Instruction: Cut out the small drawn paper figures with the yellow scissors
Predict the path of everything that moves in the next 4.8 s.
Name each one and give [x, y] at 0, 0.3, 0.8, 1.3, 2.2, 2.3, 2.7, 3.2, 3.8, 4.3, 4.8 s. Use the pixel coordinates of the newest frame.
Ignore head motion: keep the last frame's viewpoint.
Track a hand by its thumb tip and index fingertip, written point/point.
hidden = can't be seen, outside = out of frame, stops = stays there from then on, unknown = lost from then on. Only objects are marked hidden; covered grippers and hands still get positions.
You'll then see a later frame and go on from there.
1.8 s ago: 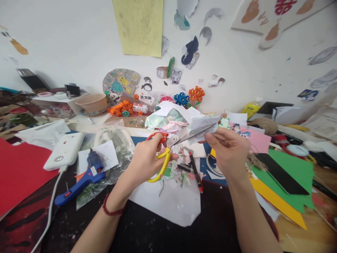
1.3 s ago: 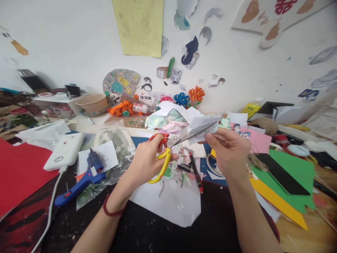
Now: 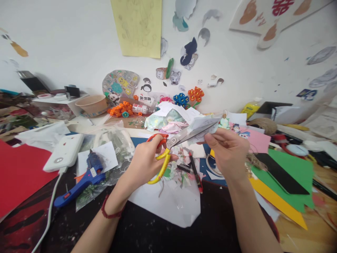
scissors with yellow and red handles: [173, 142] [172, 142] [172, 142] [172, 141] [171, 141] [171, 142] [171, 141] [171, 142] [163, 137] [153, 135] [151, 134]
small white paper with drawn figure: [202, 129] [202, 129] [202, 129] [202, 128] [200, 130] [199, 130] [197, 131] [197, 131] [203, 127] [181, 139] [179, 139]
left hand: [176, 153]/[160, 151] [174, 154]/[160, 151] [174, 154]/[161, 151] [173, 154]/[161, 150] [171, 153]/[164, 146] [172, 153]/[164, 146] [173, 152]/[163, 147] [171, 153]/[162, 149] [168, 150]/[163, 142] [173, 144]/[159, 144] [169, 142]/[158, 144]
right hand: [204, 136]/[204, 131] [205, 135]/[205, 131] [205, 136]/[205, 131] [205, 136]/[205, 130] [204, 136]/[203, 130] [202, 137]/[201, 130] [200, 138]/[199, 132] [200, 138]/[199, 132] [206, 133]/[204, 128] [185, 145]/[183, 140] [184, 146]/[181, 140]

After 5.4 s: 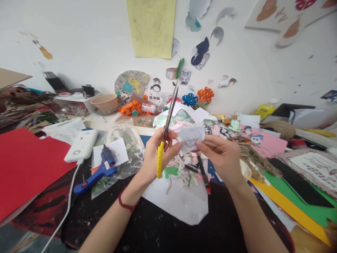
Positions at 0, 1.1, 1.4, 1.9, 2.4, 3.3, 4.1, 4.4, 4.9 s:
scissors with yellow and red handles: [165, 132] [168, 131] [161, 129] [163, 128] [172, 137] [175, 139] stops
small white paper with drawn figure: [192, 138] [197, 135] [198, 133] [194, 135] [208, 127] [202, 131] stops
left hand: [183, 142]/[172, 141] [176, 142]/[169, 140] [180, 137]/[172, 137] [177, 137]/[172, 139] [170, 148]/[167, 140] [175, 150]/[169, 143] stops
right hand: [196, 144]/[194, 138] [201, 140]/[199, 137] [202, 139]/[200, 134] [199, 141]/[196, 136] [212, 135]/[211, 129] [204, 139]/[203, 136] [204, 138]/[203, 133] [204, 138]/[203, 135] [205, 138]/[204, 133]

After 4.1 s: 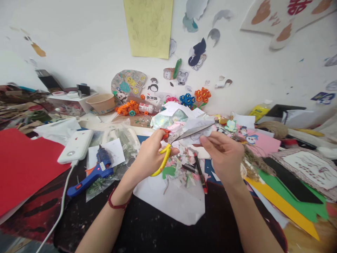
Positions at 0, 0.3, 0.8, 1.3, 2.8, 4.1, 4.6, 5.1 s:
scissors with yellow and red handles: [173, 138] [173, 138] [173, 139] [173, 140] [173, 140] [157, 131] [157, 131] [160, 131]
small white paper with drawn figure: [199, 131] [199, 131] [200, 129] [201, 129] [198, 133] [187, 138] stops
left hand: [175, 148]/[166, 144] [175, 148]/[165, 145] [173, 149]/[167, 141] [172, 151]/[167, 143] [173, 149]/[165, 145] [177, 142]/[163, 142] [176, 142]/[162, 142] [174, 140]/[164, 141]
right hand: [201, 138]/[199, 133] [200, 138]/[200, 135] [202, 138]/[201, 133] [204, 137]/[204, 132] [200, 139]/[199, 136] [191, 144]/[188, 140] [193, 142]/[191, 136] [193, 142]/[191, 137]

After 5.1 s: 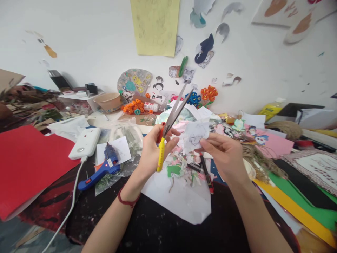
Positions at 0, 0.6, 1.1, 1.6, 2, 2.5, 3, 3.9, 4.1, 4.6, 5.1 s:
scissors with yellow and red handles: [167, 129] [165, 131] [170, 130] [181, 138] [181, 138] [181, 137] [180, 136] [180, 137] [180, 137] [180, 137] [176, 136]
small white paper with drawn figure: [196, 135] [192, 137] [203, 130] [219, 124] [210, 127] [206, 128] [203, 128] [204, 129] [204, 129] [204, 129] [208, 126]
left hand: [180, 138]/[171, 139] [185, 141]/[172, 139] [181, 140]/[173, 135] [184, 148]/[175, 144] [184, 148]/[174, 143] [183, 147]/[173, 144] [182, 146]/[173, 142] [183, 146]/[173, 143] [183, 146]/[172, 143] [181, 146]/[172, 144] [176, 148]/[171, 138]
right hand: [200, 141]/[198, 136] [197, 142]/[194, 137] [206, 137]/[205, 134] [220, 132]/[218, 131] [213, 135]/[209, 133] [205, 138]/[202, 135] [201, 138]/[199, 138] [201, 139]/[199, 139] [201, 140]/[199, 139] [201, 139]/[202, 143] [208, 136]/[207, 136]

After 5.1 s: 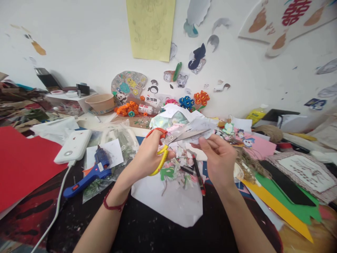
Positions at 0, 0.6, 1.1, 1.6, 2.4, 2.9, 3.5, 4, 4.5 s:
scissors with yellow and red handles: [170, 139] [157, 131] [155, 131] [163, 133] [156, 132] [160, 131] [168, 137] [170, 138] [172, 141]
small white paper with drawn figure: [199, 130] [182, 138] [181, 140] [185, 138] [179, 140] [180, 146] [191, 137] [199, 132] [196, 136]
left hand: [169, 151]/[164, 141] [175, 142]/[163, 142] [173, 141]/[161, 141] [169, 141]/[162, 142] [173, 141]/[164, 139] [173, 144]/[165, 141] [169, 146]/[164, 137] [171, 147]/[164, 140] [173, 150]/[166, 146]
right hand: [199, 139]/[198, 139] [186, 147]/[182, 143] [184, 147]/[181, 143] [187, 145]/[186, 146] [184, 147]/[180, 142] [189, 146]/[188, 144] [201, 137]/[200, 140] [211, 134]/[210, 136] [207, 136]/[207, 139]

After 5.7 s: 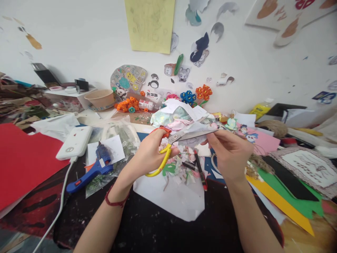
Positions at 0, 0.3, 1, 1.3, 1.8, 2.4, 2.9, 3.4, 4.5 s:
small white paper with drawn figure: [196, 134] [196, 134] [196, 135] [196, 135] [195, 134] [195, 134] [195, 135] [195, 134] [199, 127]
right hand: [208, 134]/[206, 134] [207, 133]/[206, 134] [209, 134]/[207, 133] [209, 134]/[208, 133] [208, 134]/[208, 132] [209, 134]/[208, 133] [210, 133]/[209, 133] [210, 133]/[208, 132] [209, 115]/[199, 123]

